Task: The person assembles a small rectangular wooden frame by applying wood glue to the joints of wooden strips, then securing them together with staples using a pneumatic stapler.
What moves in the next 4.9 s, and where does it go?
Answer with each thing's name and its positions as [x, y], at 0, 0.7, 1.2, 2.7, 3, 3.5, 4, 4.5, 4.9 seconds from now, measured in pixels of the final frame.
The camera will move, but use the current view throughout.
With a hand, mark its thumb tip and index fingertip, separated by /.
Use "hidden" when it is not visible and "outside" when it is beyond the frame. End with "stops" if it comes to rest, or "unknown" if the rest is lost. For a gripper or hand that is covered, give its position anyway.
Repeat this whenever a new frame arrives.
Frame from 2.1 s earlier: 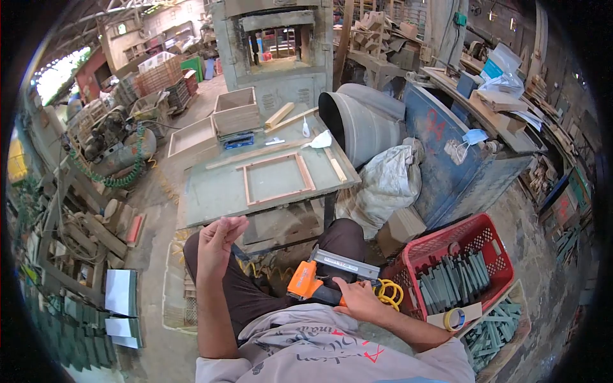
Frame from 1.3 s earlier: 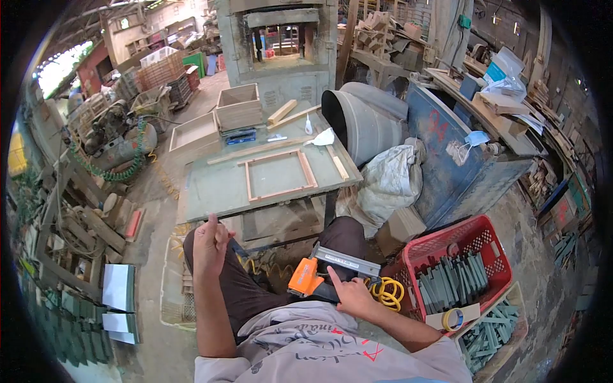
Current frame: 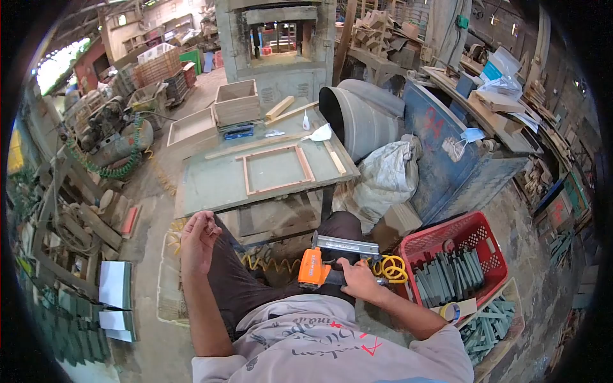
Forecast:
orange pneumatic stapler: [333, 265] [333, 265] [334, 264] [341, 207] [339, 205] stops
left hand: [199, 214]/[209, 214] [200, 216]/[210, 217] [217, 211]/[227, 211] [306, 184]/[307, 180] stops
right hand: [345, 288]/[339, 261] [346, 287]/[332, 260] [347, 287]/[340, 261] [360, 221]/[339, 199] [359, 217]/[337, 198] stops

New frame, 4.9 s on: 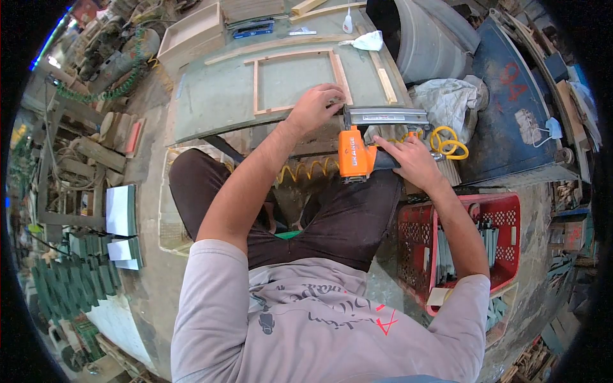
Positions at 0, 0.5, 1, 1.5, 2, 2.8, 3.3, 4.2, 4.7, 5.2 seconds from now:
orange pneumatic stapler: [375, 144] [375, 144] [378, 154] [365, 218] [349, 221] [347, 220] [340, 222] stops
left hand: [340, 106]/[342, 98] [339, 107]/[342, 97] [335, 107]/[340, 98] [319, 90]/[318, 76] [250, 118]/[244, 105] [253, 119]/[244, 106] stops
right hand: [398, 168]/[376, 135] [398, 165]/[376, 136] [402, 173]/[379, 147] [384, 244]/[366, 209] [365, 253]/[345, 212] [363, 254]/[342, 206] [349, 244]/[344, 192] [260, 106]/[268, 106] [263, 107]/[270, 106] [262, 107]/[272, 98]

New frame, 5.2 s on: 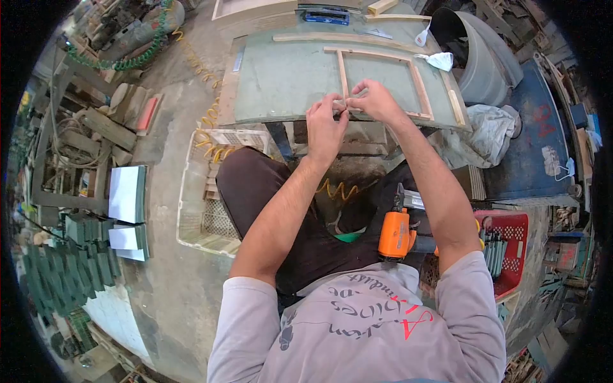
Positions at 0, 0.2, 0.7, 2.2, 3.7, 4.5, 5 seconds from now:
left hand: [346, 114]/[339, 98] [346, 114]/[339, 98] [326, 72]/[321, 54] [338, 61]/[327, 46] [341, 63]/[329, 50] [346, 113]/[345, 97] [346, 114]/[348, 106]
right hand: [347, 103]/[354, 94] [347, 103]/[352, 95] [351, 62]/[351, 62] [343, 57]/[342, 58] stops

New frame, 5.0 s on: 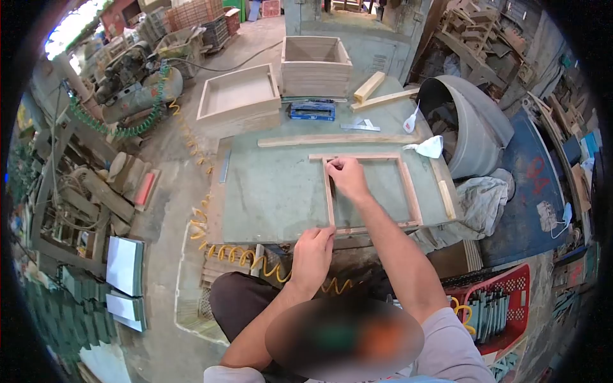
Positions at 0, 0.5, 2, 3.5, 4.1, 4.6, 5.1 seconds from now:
orange pneumatic stapler: hidden hidden [376, 296] [365, 276] [365, 275] [367, 285] [391, 338]
left hand: [331, 238]/[333, 229] [332, 238]/[333, 232] [331, 234]/[332, 224] [327, 237]/[333, 226] [328, 237]/[332, 226] [314, 235]/[331, 227] [314, 235]/[330, 216]
right hand: [327, 165]/[329, 164] [334, 156]/[336, 155] [396, 316]/[379, 287] [386, 298]/[365, 267] [386, 297]/[365, 267] [387, 304]/[367, 276] [405, 356]/[393, 329]

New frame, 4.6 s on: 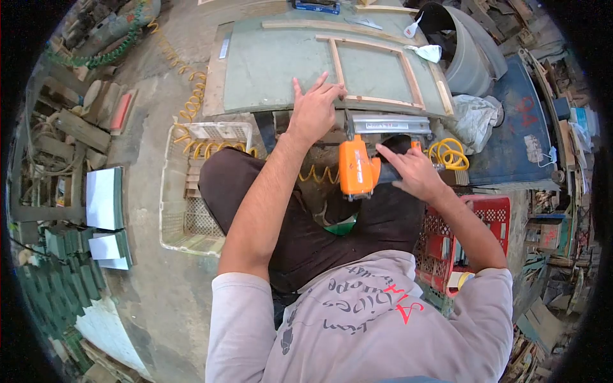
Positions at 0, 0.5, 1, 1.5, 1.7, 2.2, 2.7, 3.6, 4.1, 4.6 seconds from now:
orange pneumatic stapler: [378, 156] [400, 223] stops
small rectangular wooden frame: [375, 72] [375, 75] [375, 75] [375, 76] [375, 77] [390, 58] [367, 70] [370, 74] [373, 73] [383, 72]
left hand: [324, 103]/[341, 95] [325, 101]/[343, 82] [342, 73]/[360, 56] [359, 47]/[363, 43] [358, 45]/[362, 43] [359, 19]/[359, 16] [366, 111]/[359, 98] [396, 124]/[383, 110] [389, 124]/[383, 110] [345, 104]/[344, 90]
right hand: [396, 184]/[381, 144] [413, 247]/[404, 210] [417, 202]/[415, 177] [381, 119]/[378, 111] [377, 115]/[376, 107] [392, 108]/[394, 98] [399, 54]/[394, 47] [380, 47]/[378, 44] [392, 53]/[386, 43] [428, 112]/[427, 101]

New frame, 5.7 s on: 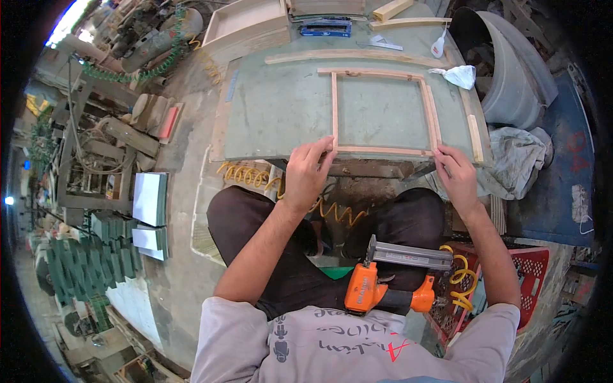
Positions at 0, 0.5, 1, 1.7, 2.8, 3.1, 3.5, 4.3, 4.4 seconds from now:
small rectangular wooden frame: [381, 112] [385, 113] [391, 118] [396, 120] [392, 115] stops
left hand: [333, 154]/[331, 140] [332, 154]/[333, 146] [334, 156]/[332, 145] [432, 160]/[437, 153] [409, 95]/[408, 84] [400, 81]/[402, 68] [406, 80]/[407, 74] stops
right hand: [438, 159]/[439, 155] [438, 161]/[439, 154] [438, 160]/[440, 154] [407, 298]/[411, 272] [452, 218]/[449, 199] [446, 165]/[442, 150] stops

